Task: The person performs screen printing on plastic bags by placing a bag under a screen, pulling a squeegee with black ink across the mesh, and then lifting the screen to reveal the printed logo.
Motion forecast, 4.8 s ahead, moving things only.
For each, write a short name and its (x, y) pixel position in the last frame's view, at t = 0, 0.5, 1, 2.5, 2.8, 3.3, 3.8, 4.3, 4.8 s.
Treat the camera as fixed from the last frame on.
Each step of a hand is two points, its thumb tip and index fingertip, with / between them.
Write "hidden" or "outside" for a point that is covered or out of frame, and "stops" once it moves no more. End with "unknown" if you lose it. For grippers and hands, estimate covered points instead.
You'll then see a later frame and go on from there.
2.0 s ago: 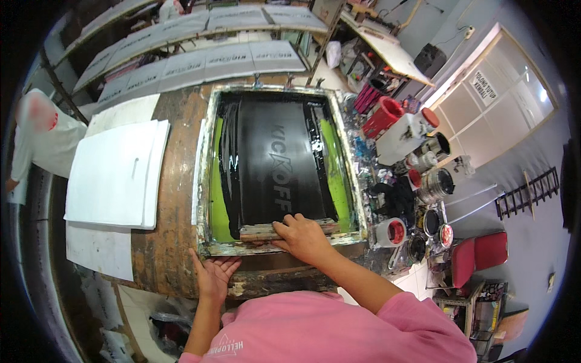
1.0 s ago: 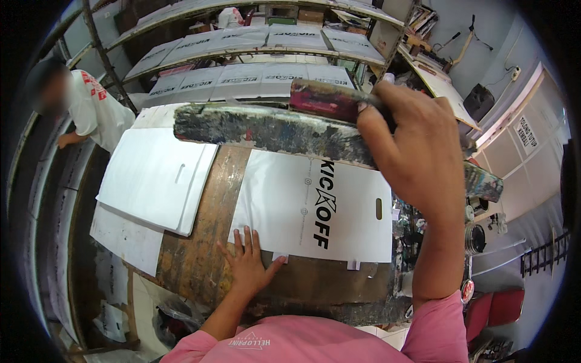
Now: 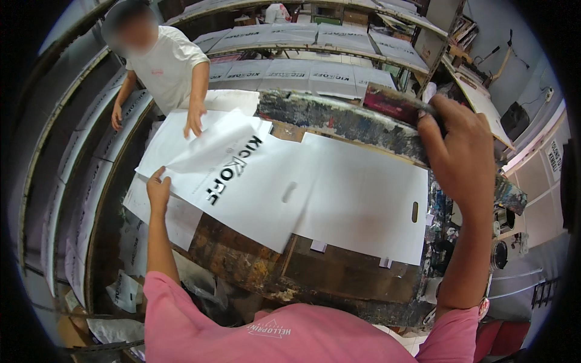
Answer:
screen printing frame: (372, 125) (375, 178) (365, 199) (409, 212) (438, 189) (478, 168) (396, 126) (379, 132) (389, 157)
wooden squeegee: (410, 107) (391, 177) (352, 266) (383, 229) (427, 166) (441, 108) (428, 101) (426, 110) (419, 138)
white plastic bag: (238, 177) (185, 151) (185, 151) hidden hidden hidden hidden hidden hidden
white plastic bag: (361, 200) (361, 200) (361, 200) (361, 200) (361, 200) (361, 200) (380, 190) (276, 190) (187, 194)
left hand: (167, 180)/(163, 169) (265, 238)/(287, 195) (259, 243)/(290, 253) (222, 228)/(279, 214) (306, 236)/(291, 207) (312, 248)/(287, 220) (321, 198)/(319, 180) (204, 197)/(200, 182) (225, 193)/(220, 167)
right hand: (427, 116)/(440, 121) (389, 189)/(414, 147) (336, 273)/(343, 255) (359, 231)/(381, 219) (388, 159)/(411, 159) (419, 100)/(425, 108) (434, 101)/(448, 104) (434, 117)/(446, 112) (419, 142)/(442, 102)

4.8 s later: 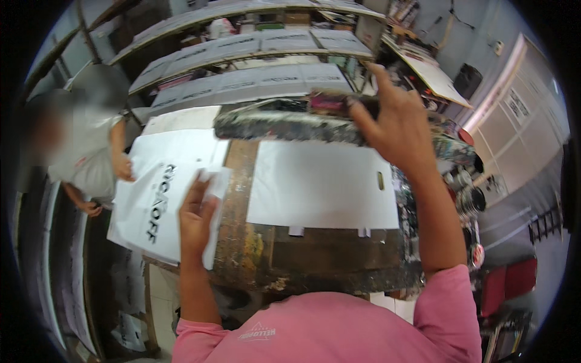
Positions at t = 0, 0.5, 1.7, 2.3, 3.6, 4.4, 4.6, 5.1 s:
screen printing frame: (331, 127) (327, 176) (328, 180) (332, 156) (336, 103) (331, 154) (331, 176) (326, 183)
wooden squeegee: (354, 105) (337, 165) (335, 224) (335, 131) (336, 80) (336, 150) (343, 224) (331, 206)
white plastic bag: (165, 207) (137, 223) (137, 223) (137, 223) hidden hidden hidden hidden
white plastic bag: (322, 186) (322, 186) (322, 186) (322, 186) (308, 172) (196, 191) stops
left hand: (199, 197)/(190, 176) (244, 244)/(274, 249) (245, 240)/(272, 244) (284, 221)/(265, 191) (226, 192)/(216, 181) (224, 230)/(247, 193) (224, 237)/(272, 233) (238, 250)/(266, 262)
right hand: (354, 107)/(368, 71) (339, 175)/(333, 162) (319, 234)/(328, 221) (341, 135)/(356, 132) (346, 76)/(367, 96) (340, 158)/(354, 111) (330, 234)/(332, 215) (320, 219)/(321, 199)

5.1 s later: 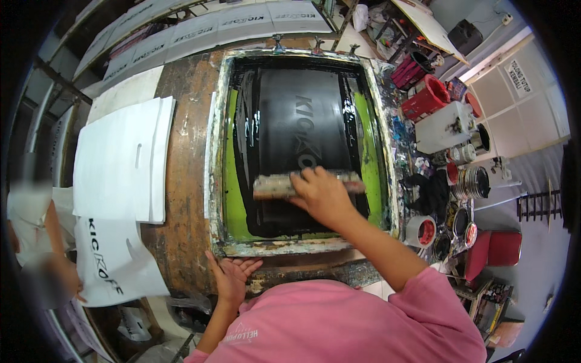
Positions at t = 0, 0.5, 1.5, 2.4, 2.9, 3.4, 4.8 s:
screen printing frame: (301, 150) (293, 145) (275, 119) (390, 63) (342, 74) (302, 149) (306, 153)
wooden squeegee: (309, 185) (300, 90) (329, 67) outside (341, 1) (317, 183) (315, 222)
white plastic bag: (420, 237) (420, 237) (420, 237) (277, 159) (143, 183) (106, 223) (106, 223)
left hand: (203, 252)/(239, 251) (213, 251)/(245, 241) (262, 217)/(226, 191) (172, 206)/(148, 183) (110, 217)/(89, 207) (198, 251)/(238, 236) (206, 243)/(240, 231)
right hand: (296, 201)/(295, 177) (280, 98)/(291, 89) (356, 79)/(381, 51) outside/(438, 81) outside/(397, 27) (314, 191)/(302, 169) (297, 232)/(305, 211)

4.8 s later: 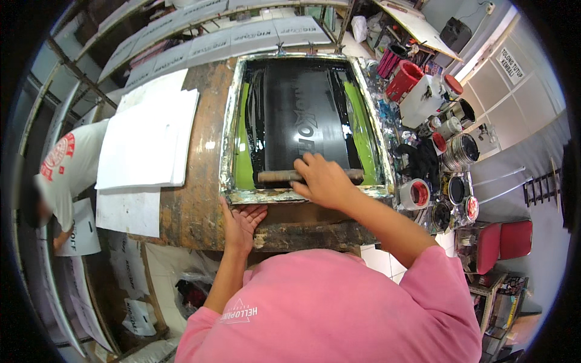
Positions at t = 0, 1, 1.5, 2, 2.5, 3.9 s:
screen printing frame: (302, 125) (280, 17) (286, 17) (284, 37) (298, 121) (296, 125)
wooden squeegee: (310, 177) outside outside (284, 12) (310, 179) (310, 176)
white plastic bag: (304, 125) (304, 125) (266, 125) (172, 151) (119, 169) (119, 169)
left hand: (217, 197)/(248, 196) (274, 168)/(243, 148) (192, 158)/(173, 143) (137, 170)/(118, 168) (206, 197)/(245, 199) (229, 197)/(241, 204)
right hand: (296, 185)/(302, 167) outside/(319, 16) outside/(319, 16) (289, 5)/(316, 14) (300, 189)/(304, 174) (310, 183)/(312, 170)

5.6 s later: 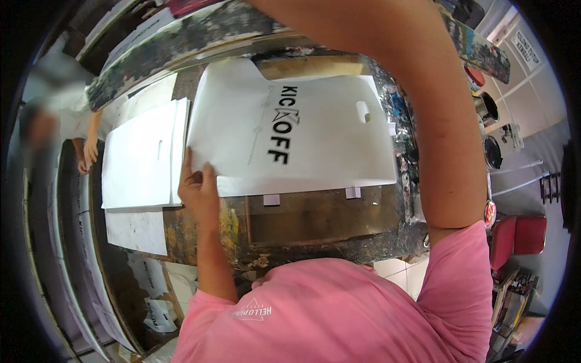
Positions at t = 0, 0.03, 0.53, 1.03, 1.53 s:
screen printing frame: (254, 20) (248, 19) (252, 38) (269, 51) (265, 52)
wooden squeegee: (204, 4) (198, 5) outside (258, 9) (272, 12)
white plastic bag: (289, 132) (277, 134) (169, 166) (98, 186) (98, 186)
left hand: (205, 164)/(186, 146) (198, 168)/(179, 151) (127, 198)/(110, 192) (322, 215)/(305, 176) (329, 219)/(314, 184)
right hand: outside/(316, 12) outside/(312, 9) outside/(300, 14) (247, 3)/(306, 14) (239, 19)/(289, 0)

